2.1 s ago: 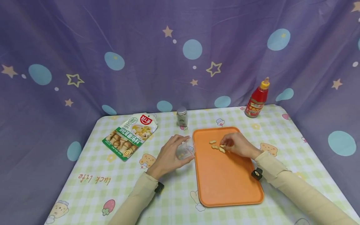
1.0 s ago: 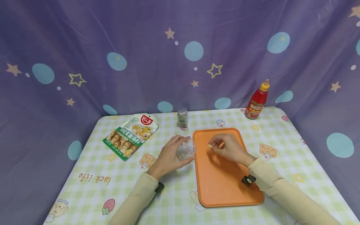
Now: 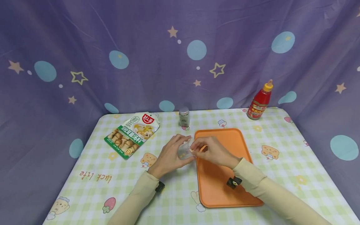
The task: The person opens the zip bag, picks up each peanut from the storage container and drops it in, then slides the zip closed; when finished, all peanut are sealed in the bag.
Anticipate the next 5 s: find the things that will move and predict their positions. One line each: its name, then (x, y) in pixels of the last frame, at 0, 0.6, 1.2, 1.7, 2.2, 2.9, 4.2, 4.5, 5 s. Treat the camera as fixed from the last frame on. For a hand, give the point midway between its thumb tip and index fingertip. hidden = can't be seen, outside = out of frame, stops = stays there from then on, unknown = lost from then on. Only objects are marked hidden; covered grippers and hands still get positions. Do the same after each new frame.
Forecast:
peanut in shell: (224, 151) (224, 151) (224, 151) (223, 150) (220, 152) (206, 148) hidden hidden hidden
right hand: (188, 152) (196, 146) (216, 145) (218, 151) (216, 153) (202, 148) (190, 147) (196, 143) (208, 144)

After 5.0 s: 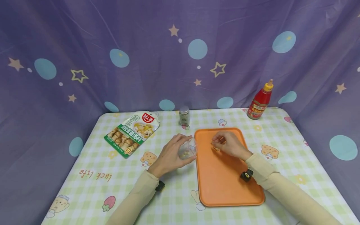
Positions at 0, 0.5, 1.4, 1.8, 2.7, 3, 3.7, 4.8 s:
peanut in shell: (217, 148) (215, 147) (206, 151) (200, 145) hidden hidden hidden hidden
peanut in shell: (214, 142) (214, 142) hidden hidden hidden hidden (213, 143) (207, 147)
right hand: (208, 143) (210, 148) (201, 152) (195, 147) (196, 146) (204, 142) (208, 143) (202, 148)

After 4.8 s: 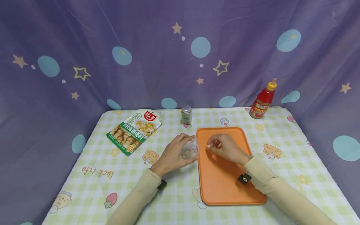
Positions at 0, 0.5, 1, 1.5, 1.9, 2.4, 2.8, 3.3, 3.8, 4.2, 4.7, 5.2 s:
clear zip bag: (190, 149) (190, 150) (189, 150) (190, 149) (190, 150) (191, 152) (191, 152) (189, 154) (185, 160) (186, 160) (183, 159) (183, 159)
peanut in shell: (209, 146) (200, 144) hidden hidden hidden hidden hidden hidden hidden hidden hidden hidden
left hand: (193, 147) (193, 147) (193, 147) (193, 147) (193, 148) (195, 150) (191, 140) (190, 141) (183, 140) (176, 143) (172, 141) (173, 141)
right hand: (204, 147) (196, 145) (193, 143) (197, 144) (195, 143) (191, 146) (192, 148) (193, 148) (191, 147) (186, 143) (181, 142) (174, 142)

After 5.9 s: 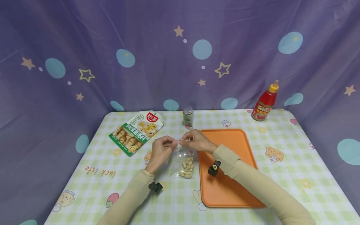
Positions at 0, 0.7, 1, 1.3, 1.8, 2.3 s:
right hand: (176, 143) (181, 144) (183, 144) (185, 144) (187, 144) (188, 141)

